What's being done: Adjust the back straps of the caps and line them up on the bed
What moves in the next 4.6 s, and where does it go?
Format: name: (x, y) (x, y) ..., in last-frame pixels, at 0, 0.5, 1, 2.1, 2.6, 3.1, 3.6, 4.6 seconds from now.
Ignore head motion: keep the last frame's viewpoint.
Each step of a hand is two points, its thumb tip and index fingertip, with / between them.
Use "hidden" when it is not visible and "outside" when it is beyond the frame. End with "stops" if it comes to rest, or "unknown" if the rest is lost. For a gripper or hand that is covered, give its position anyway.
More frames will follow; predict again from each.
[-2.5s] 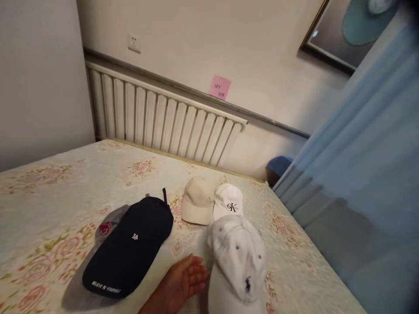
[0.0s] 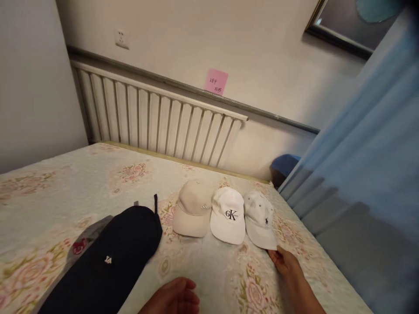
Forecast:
dark navy cap: (108, 260) (108, 260) (108, 260) (109, 271) (115, 264) hidden hidden outside

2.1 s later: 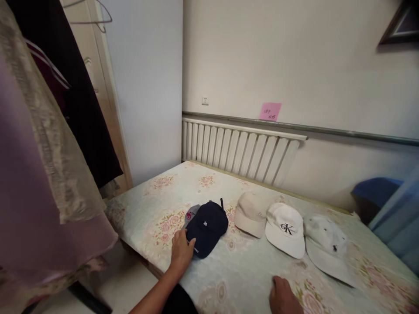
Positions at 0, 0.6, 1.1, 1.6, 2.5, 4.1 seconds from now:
dark navy cap: (206, 228) (206, 227) hidden hidden (246, 280) (249, 311)
right hand: (277, 286)/(273, 283) (277, 286)/(273, 282) (277, 286)/(273, 281) (278, 286)/(273, 282) outside/(290, 305) unknown

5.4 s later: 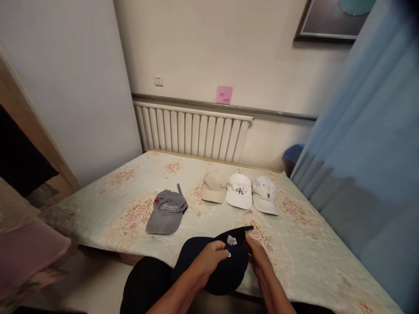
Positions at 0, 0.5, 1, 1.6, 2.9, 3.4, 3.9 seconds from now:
dark navy cap: (215, 263) (223, 246) (229, 253) (222, 263) (219, 265) stops
left hand: (230, 254)/(230, 255) (224, 220)/(223, 222) (213, 234)/(216, 235) (219, 249)/(216, 253) (219, 261)/(220, 257) (218, 263)/(223, 255) (222, 259)/(224, 256)
right hand: (245, 233)/(242, 238) (258, 220)/(253, 221) (263, 227)/(259, 226) (238, 250)/(238, 246) (225, 251)/(232, 256) (224, 254)/(228, 259) (224, 249)/(228, 258)

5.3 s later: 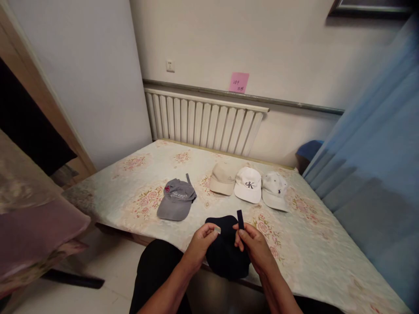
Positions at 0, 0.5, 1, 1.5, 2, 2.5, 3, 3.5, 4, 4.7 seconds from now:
right hand: (239, 229)/(235, 227) (258, 210)/(255, 209) (252, 216)/(251, 215) (229, 230)/(229, 242) (225, 232)/(227, 244) (225, 233)/(226, 244) (226, 232)/(228, 244) (223, 233)/(225, 245) (223, 240)/(223, 239) (223, 240)/(223, 234)

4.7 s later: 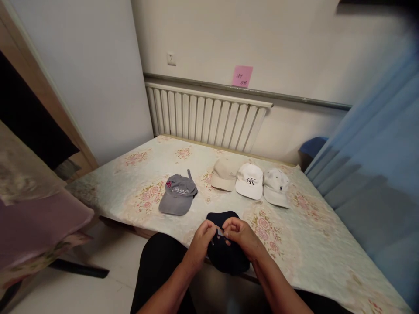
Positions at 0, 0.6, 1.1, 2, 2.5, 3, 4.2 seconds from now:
left hand: (217, 227)/(218, 232) (212, 223)/(210, 228) (215, 222)/(212, 229) (217, 232)/(212, 236) (221, 232)/(217, 236) (224, 236)/(221, 239) (215, 242)/(210, 241)
right hand: (224, 234)/(224, 229) (243, 251)/(241, 250) (243, 240)/(243, 245) (245, 237)/(247, 247) (240, 245)/(238, 244) (228, 243)/(225, 238) (243, 258)/(238, 253)

